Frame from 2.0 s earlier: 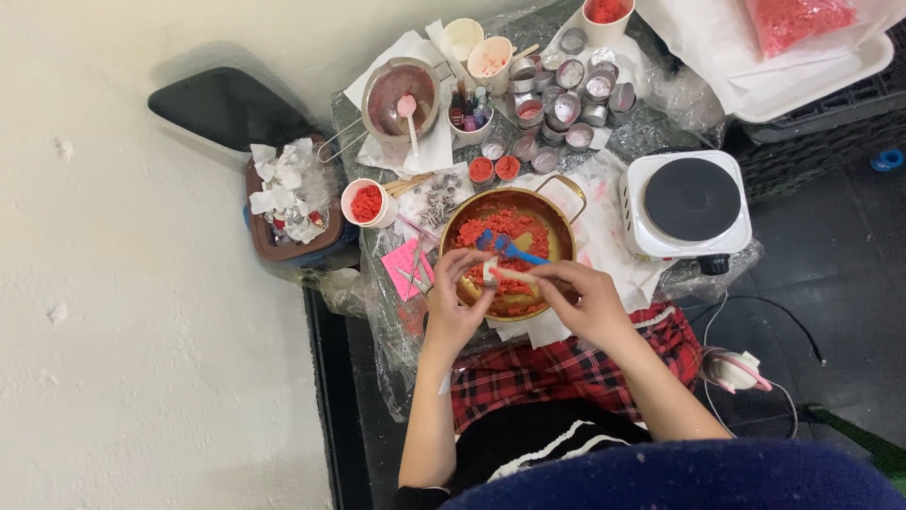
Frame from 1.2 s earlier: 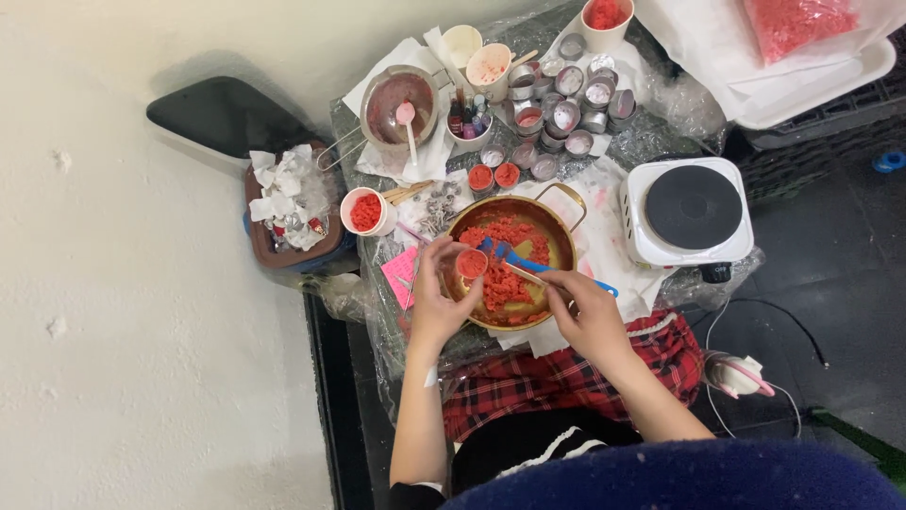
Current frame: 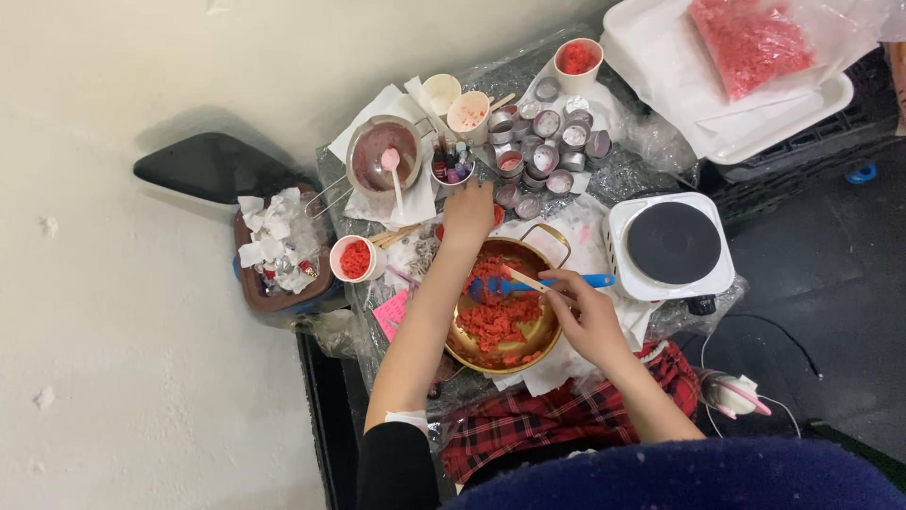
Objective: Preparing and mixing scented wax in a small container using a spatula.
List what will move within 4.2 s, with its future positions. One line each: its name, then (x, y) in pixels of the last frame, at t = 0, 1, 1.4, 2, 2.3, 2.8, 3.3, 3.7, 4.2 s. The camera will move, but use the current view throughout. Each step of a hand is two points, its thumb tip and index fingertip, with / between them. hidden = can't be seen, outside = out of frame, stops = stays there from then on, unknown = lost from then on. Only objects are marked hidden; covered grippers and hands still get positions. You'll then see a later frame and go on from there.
small aluminium tealight cup: (468, 230) (477, 304) (457, 320) (413, 308) (386, 303) (414, 307) (417, 311) (411, 310) (459, 298)
flat wooden stick: (527, 279) (510, 309) (509, 316) (427, 306) (388, 295) stops
blue silicone spatula: (542, 283) (542, 283) (542, 283) (542, 283) (542, 283) (513, 279) (507, 297) (518, 288) (548, 298)
left hand: (484, 196)/(484, 189) (499, 311)/(477, 282) (482, 319)/(461, 291) (434, 315)/(423, 289) (395, 307)/(394, 292) (429, 308)/(414, 285) (434, 312)/(419, 289) (429, 312)/(413, 284) (479, 304)/(452, 281)
right hand: (551, 296)/(545, 274) (546, 317)/(535, 305) (551, 314)/(536, 305) (565, 296)/(583, 287) (561, 277)/(581, 247) (560, 267)/(549, 260) (553, 286)/(539, 282) (573, 277)/(556, 276) (611, 301)/(597, 293)

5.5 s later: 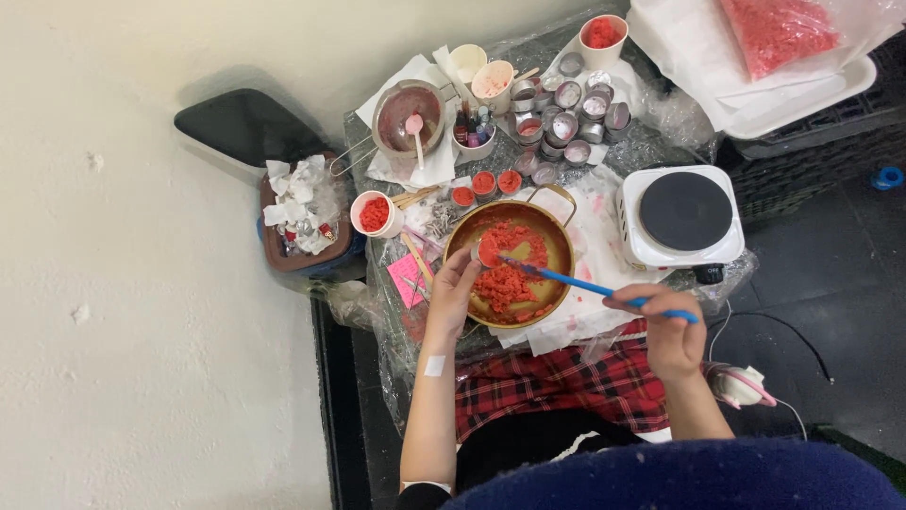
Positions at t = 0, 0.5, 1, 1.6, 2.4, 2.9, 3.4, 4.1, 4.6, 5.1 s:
small aluminium tealight cup: (484, 252) (484, 257) (488, 264) (480, 270) (486, 258) (488, 257) (493, 268) (497, 265) (492, 270) (465, 274)
blue silicone spatula: (595, 288) (577, 302) (586, 277) (568, 257) (563, 285) (579, 272) (579, 275) (582, 271) (554, 272) (546, 275)
left hand: (477, 261)/(480, 244) (484, 266)/(483, 245) (481, 274)/(485, 252) (485, 291)/(470, 259) (495, 274)/(476, 253) (490, 276)/(474, 245) (500, 284)/(488, 246) (499, 281)/(489, 251) (493, 288)/(484, 256) (472, 297)/(454, 265)
right hand: (681, 314)/(649, 304) (643, 352)/(617, 336) (647, 309)/(622, 297) (651, 287)/(614, 282) (658, 313)/(614, 314) (675, 301)/(637, 302) (650, 301)/(622, 304) (674, 305)/(641, 307) (584, 286)/(574, 277) (476, 262)/(481, 252)

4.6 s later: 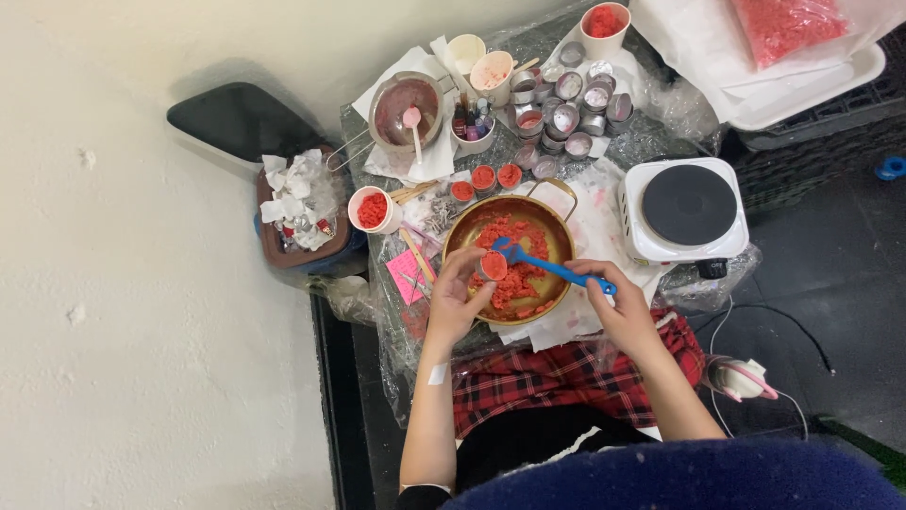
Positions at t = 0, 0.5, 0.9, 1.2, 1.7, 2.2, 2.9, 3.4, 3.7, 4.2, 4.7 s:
small aluminium tealight cup: (491, 266) (464, 271) (464, 275) (463, 278) (462, 283) (479, 277) (478, 269) (476, 267) (474, 268) (464, 263) (463, 262)
flat wooden stick: (418, 254) (418, 254) (422, 275) (427, 279) (467, 241) (512, 270) (507, 283) (512, 277) (507, 290) (507, 278) (554, 302)
blue silicone spatula: (555, 268) (536, 269) stops
left hand: (493, 284)/(483, 252) (471, 293)/(453, 261) (490, 308)/(469, 268) (491, 312)/(470, 273) (473, 301)/(446, 266) (489, 294)/(461, 249) (488, 285)/(459, 251) (486, 284)/(454, 249) (484, 282)/(457, 253) (473, 275)/(439, 245) (469, 277)/(436, 245)
right hand: (585, 282)/(574, 273) (476, 258)/(480, 248) (419, 273)/(424, 244) (427, 273)/(427, 250) (499, 258)/(497, 241) (538, 279)/(537, 269) (525, 295)/(520, 288) (531, 289)/(527, 281) (525, 300)/(517, 295) (527, 294)/(521, 275) (591, 325)/(570, 304)

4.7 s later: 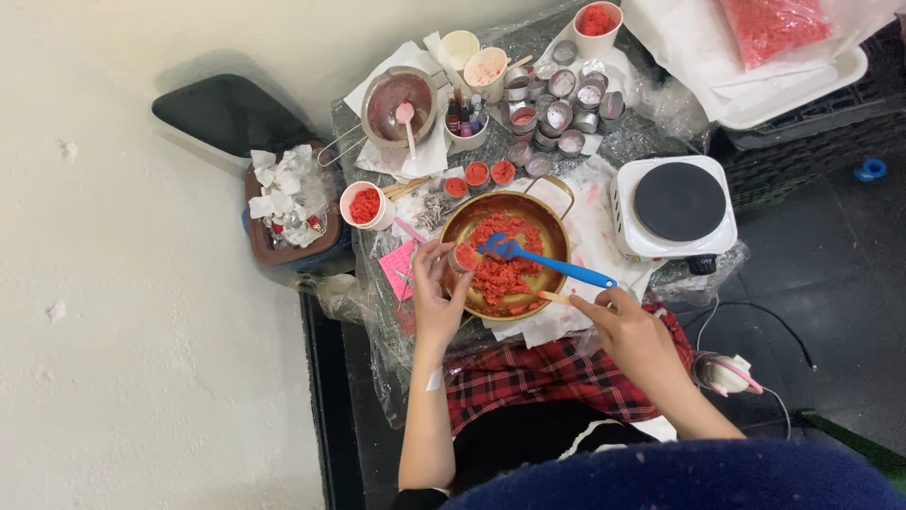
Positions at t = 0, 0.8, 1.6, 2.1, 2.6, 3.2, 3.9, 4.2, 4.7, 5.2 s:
small aluminium tealight cup: (464, 258) (497, 268) (494, 265) (496, 268) (488, 266) (475, 269) (483, 271) (486, 273) (489, 271) (480, 263)
flat wooden stick: (558, 297) (531, 261) (528, 284) (524, 277) (532, 281) (528, 266) (521, 272) (513, 279) (513, 272) (529, 288)
left hand: (470, 273)/(437, 241) (486, 277)/(488, 253) (496, 280)/(482, 253) (499, 285)/(483, 259) (493, 283)/(476, 262) (455, 272)/(469, 257) (459, 265)/(479, 255) (462, 266)/(481, 257) (471, 268)/(484, 254) (476, 276)/(463, 249)
right hand: (594, 321)/(573, 300) (561, 273)/(552, 258) (547, 298)/(539, 286) (540, 288)/(534, 274) (546, 292)/(535, 281) (553, 284)/(544, 268) (555, 288)/(540, 270) (546, 292)/(528, 278) (542, 290)/(527, 271) (544, 302)/(531, 287)

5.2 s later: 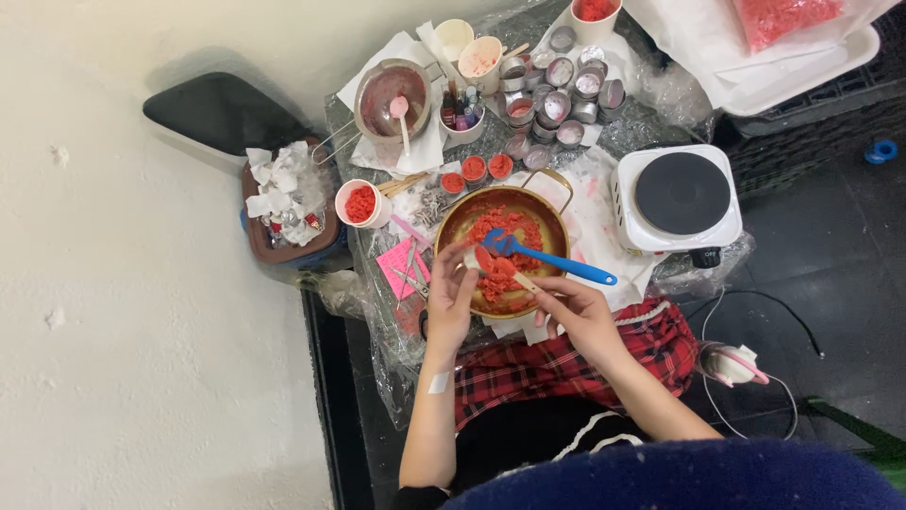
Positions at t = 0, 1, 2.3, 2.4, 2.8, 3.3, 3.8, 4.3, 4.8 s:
small aluminium tealight cup: (478, 259) (484, 271) (488, 270) (491, 271) (484, 269) (431, 217) (467, 169) stops
small aluminium tealight cup: (517, 144) (517, 144) (517, 144) (517, 144) (517, 144) (517, 144) (517, 144) (520, 148) (500, 218)
flat wooden stick: (528, 283) (532, 277) (532, 282) (529, 278) (523, 294) (550, 275) (547, 266) (562, 269) (565, 263)
left hand: (474, 273)/(461, 245) (495, 282)/(461, 248) (498, 282)/(462, 246) (500, 283)/(464, 247) (486, 281)/(470, 252) (446, 223)/(412, 195) (477, 179)/(448, 141) (522, 165)/(514, 155) (507, 231)/(491, 197)
right hand: (543, 297)/(530, 283) (544, 289)/(536, 273) (545, 291)/(533, 279) (542, 288)/(532, 271) (538, 303)/(524, 291) (565, 290)/(557, 273) (563, 278)/(553, 262) (574, 280)/(566, 264) (578, 277)/(570, 262)

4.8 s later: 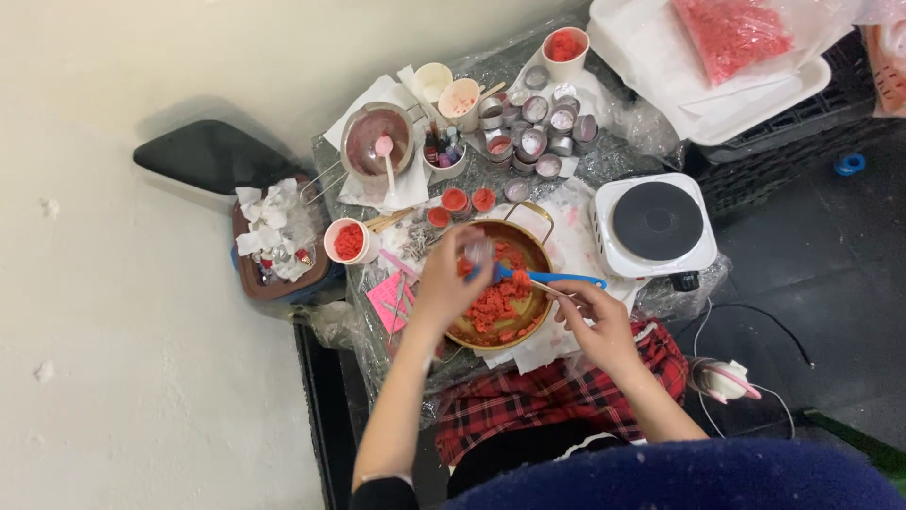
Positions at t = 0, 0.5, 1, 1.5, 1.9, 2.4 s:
small aluminium tealight cup: (477, 252) (480, 303) (472, 300) (457, 295) (466, 304) (476, 308)
flat wooden stick: (546, 288) (508, 299) (522, 288) (536, 282) (548, 276) (524, 289)
left hand: (488, 259)/(471, 226) (498, 313)/(463, 275) (488, 311)/(457, 275) (453, 299)/(449, 269) (482, 312)/(449, 275) (497, 316)/(459, 277)
right hand: (560, 301)/(552, 287) (552, 314)/(527, 299) (557, 298)/(548, 286) (502, 302)/(533, 297) (511, 291)/(542, 296) (495, 301)/(507, 290)

